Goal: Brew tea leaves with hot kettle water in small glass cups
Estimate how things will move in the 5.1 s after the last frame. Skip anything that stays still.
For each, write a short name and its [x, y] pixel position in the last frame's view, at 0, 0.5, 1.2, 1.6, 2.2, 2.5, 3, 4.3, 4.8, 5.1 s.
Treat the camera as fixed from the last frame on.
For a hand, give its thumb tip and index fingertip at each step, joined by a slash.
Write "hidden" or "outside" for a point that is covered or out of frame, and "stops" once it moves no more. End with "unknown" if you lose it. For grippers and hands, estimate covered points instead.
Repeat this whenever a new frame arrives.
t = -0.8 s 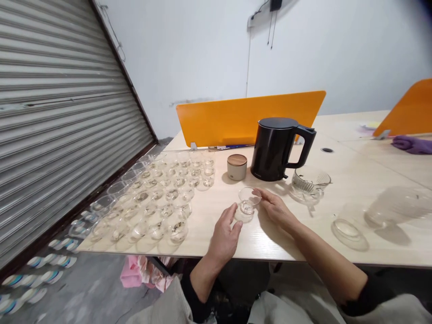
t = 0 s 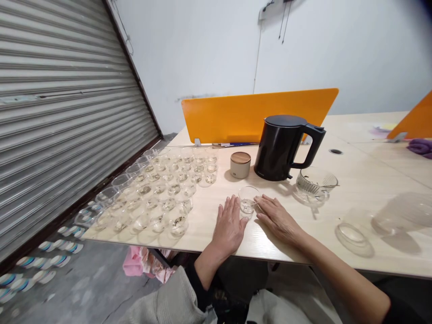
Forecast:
left hand: [245, 217]/[240, 199] [234, 212]/[228, 194] [245, 216]/[232, 198] [245, 215]/[231, 197] unknown
right hand: [258, 214]/[251, 200] [268, 204]/[270, 190] [260, 213]/[263, 195] stops

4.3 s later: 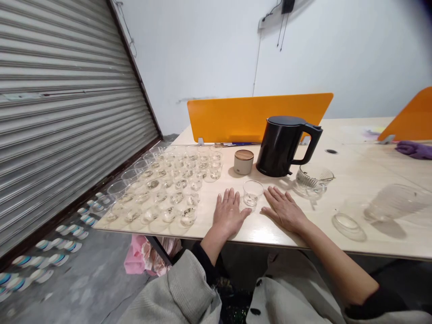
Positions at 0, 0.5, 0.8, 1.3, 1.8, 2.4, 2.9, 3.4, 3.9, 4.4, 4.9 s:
long golden spoon: [322, 180] [322, 180] [322, 180] [322, 180] [322, 180] [322, 180] [322, 180] [322, 180] [322, 180] [320, 180] [327, 172]
right hand: [262, 207]/[264, 192] [262, 207]/[263, 191] [262, 207]/[264, 192] [262, 207]/[264, 192] [262, 207]/[263, 191] [262, 207]/[264, 192] [262, 207]/[264, 192] [262, 208]/[264, 192] [300, 190]/[306, 177] [329, 178]/[324, 177] [349, 172]/[346, 173]

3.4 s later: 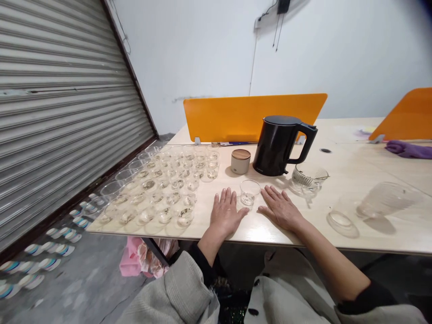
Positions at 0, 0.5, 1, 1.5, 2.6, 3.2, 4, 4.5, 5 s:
long golden spoon: [317, 178] [317, 178] [315, 178] [322, 171] [256, 195] [257, 193] [280, 181] [334, 172] [320, 180]
left hand: [248, 207]/[234, 192] [247, 207]/[234, 193] [245, 207]/[234, 191] [248, 204]/[236, 185] [254, 205]/[247, 187] stops
right hand: [258, 207]/[261, 191] [296, 189]/[301, 176] [324, 176]/[318, 176] [343, 171]/[340, 172] [270, 192]/[260, 193] [271, 190]/[261, 190] [300, 180]/[296, 179] [351, 173]/[345, 171] [332, 177]/[326, 174]

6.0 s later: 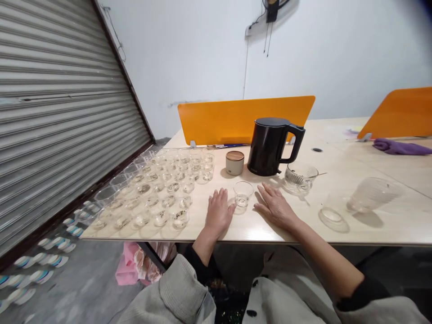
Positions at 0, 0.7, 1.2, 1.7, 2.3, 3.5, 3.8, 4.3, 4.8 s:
small clear cup: [243, 194] [243, 194] [243, 194] [243, 194] [243, 194] [241, 193] [224, 189] [203, 185] [204, 183]
left hand: [233, 204]/[228, 190] [243, 210]/[228, 194] [243, 209]/[229, 194] unknown
right hand: [256, 202]/[257, 188] [252, 206]/[255, 192] [252, 206]/[255, 192] [252, 206]/[255, 191] [253, 206]/[256, 191] [238, 198]/[242, 184] [220, 192]/[227, 181] [201, 186]/[208, 181] [201, 186]/[207, 180]

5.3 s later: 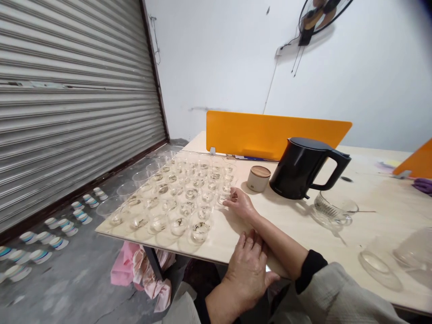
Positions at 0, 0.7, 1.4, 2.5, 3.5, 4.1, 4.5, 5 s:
small clear cup: [381, 260] [381, 260] [301, 227] [263, 208] stops
ceramic tea canister: [258, 181] [258, 181] [258, 181] [258, 181] [256, 181] [301, 188] [280, 247] [271, 244]
round wooden lid: [261, 171] [261, 171] [261, 171] [261, 171] [259, 172] [318, 179] [295, 237] [284, 236]
left hand: [282, 277]/[268, 239] [273, 273]/[268, 246] [273, 274]/[267, 244] [280, 279]/[268, 242] [280, 279]/[269, 241] [285, 285]/[271, 238] [283, 271]/[258, 220] [292, 261]/[270, 220]
right hand: [224, 202]/[229, 195] [408, 267]/[401, 253] [309, 231]/[304, 235] [266, 212]/[261, 216] [253, 177]/[259, 167] [302, 187]/[317, 164] [283, 251]/[290, 218] [270, 247]/[274, 215]

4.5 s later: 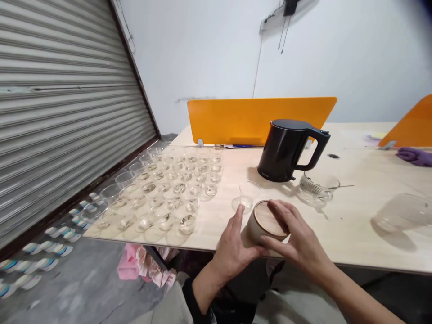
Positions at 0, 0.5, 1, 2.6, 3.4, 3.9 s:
long golden spoon: [337, 187] [337, 187] [337, 187] hidden [286, 213] [292, 203]
round wooden lid: [271, 219] [260, 219] [274, 211] [305, 213] stops
left hand: [266, 250]/[242, 206] [272, 240]/[253, 205] [274, 246]/[254, 209] [272, 244]/[248, 207] stops
right hand: [264, 232]/[268, 200] [251, 230]/[255, 199] [267, 212]/[264, 195] unknown

